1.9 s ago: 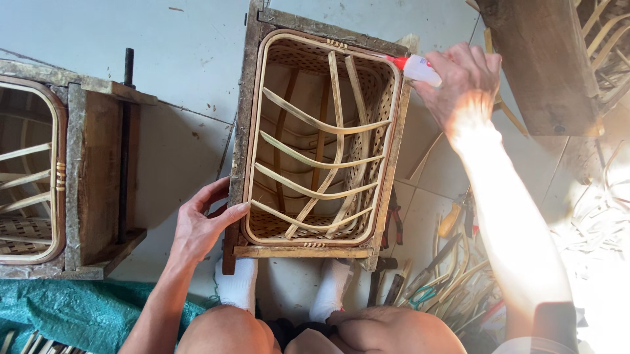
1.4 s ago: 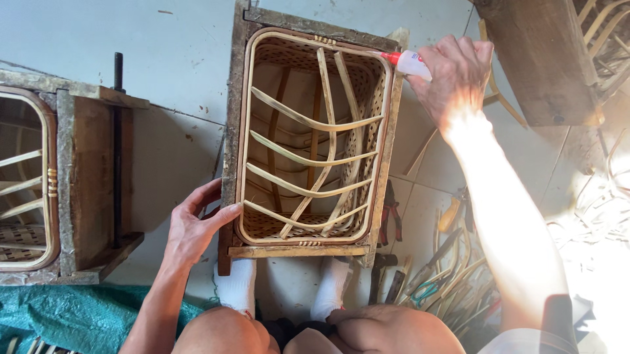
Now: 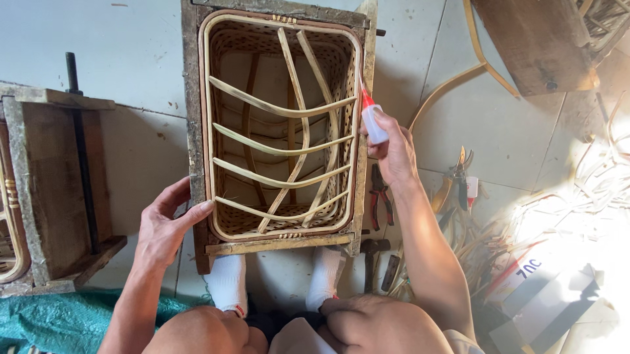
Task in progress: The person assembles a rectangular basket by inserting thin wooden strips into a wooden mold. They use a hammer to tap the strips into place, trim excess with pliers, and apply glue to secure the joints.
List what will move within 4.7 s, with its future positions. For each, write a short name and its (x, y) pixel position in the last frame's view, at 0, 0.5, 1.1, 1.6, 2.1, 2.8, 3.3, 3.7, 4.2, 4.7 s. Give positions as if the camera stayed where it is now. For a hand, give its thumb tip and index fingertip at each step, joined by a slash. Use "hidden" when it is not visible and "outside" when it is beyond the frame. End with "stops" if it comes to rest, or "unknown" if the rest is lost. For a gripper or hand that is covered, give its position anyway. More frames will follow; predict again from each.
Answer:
white glue bottle with red nozzle: (373, 121) (373, 149) (368, 191) (368, 222) (366, 231) (368, 255) (379, 215) (374, 212) (353, 222) (337, 224)
wooden mold holding woven basket: (281, 129) (282, 128) (280, 130) (280, 130) (280, 134) (283, 134) (286, 115) (284, 112) (285, 119) (281, 118)
left hand: (211, 209)/(194, 181) (211, 208)/(197, 179) (211, 210)/(196, 182) (210, 210)/(194, 183) (210, 208)/(195, 182) (226, 211)/(188, 166) (228, 173)/(192, 127) (228, 171)/(189, 128) (222, 204)/(187, 168) (218, 204)/(183, 169)
right hand: (382, 115)/(368, 120) (381, 143)/(368, 145) (377, 189)/(363, 188) (375, 220)/(361, 221) (373, 228)/(359, 230) (363, 266)/(364, 247) (379, 225)/(384, 203) (379, 224)/(380, 203) (355, 231)/(357, 211) (341, 232)/(343, 216)

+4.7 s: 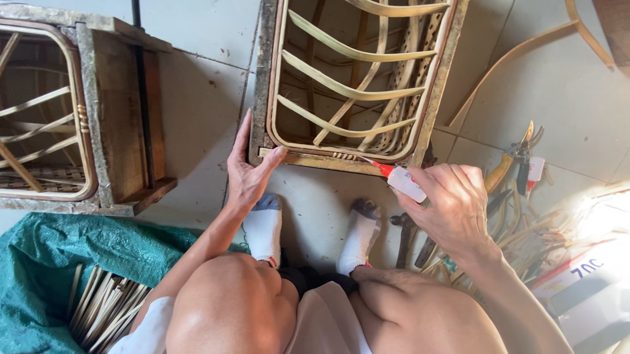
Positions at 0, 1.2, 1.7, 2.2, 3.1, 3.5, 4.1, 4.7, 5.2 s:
white glue bottle with red nozzle: (404, 182) (357, 180) (343, 178) (326, 174) (278, 92) (290, 37) (288, 32) outside outside
wooden mold holding woven basket: (356, 67) (363, 61) (360, 63) (361, 57) (363, 46) (364, 45) (366, 42) (370, 34) (368, 34)
left hand: (281, 149)/(252, 111) (263, 144)/(256, 121) (260, 146)/(256, 124) (261, 144)/(255, 123) (258, 142)/(258, 121) (260, 141)/(259, 119) (264, 140)/(259, 118) stops
right hand: (405, 192)/(412, 173) (357, 187)/(363, 170) (342, 185)/(345, 164) (327, 178)/(334, 166) (293, 84)/(275, 73) (300, 22)/(286, 15) (305, 19)/(285, 9) outside outside

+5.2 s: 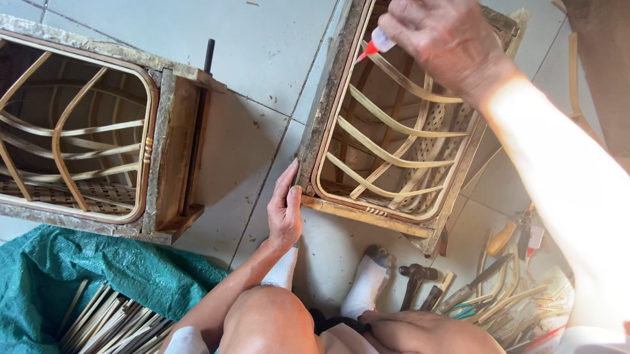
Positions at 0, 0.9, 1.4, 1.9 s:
white glue bottle with red nozzle: (383, 38) outside outside outside
right hand: (406, 24)/(395, 22) outside unknown

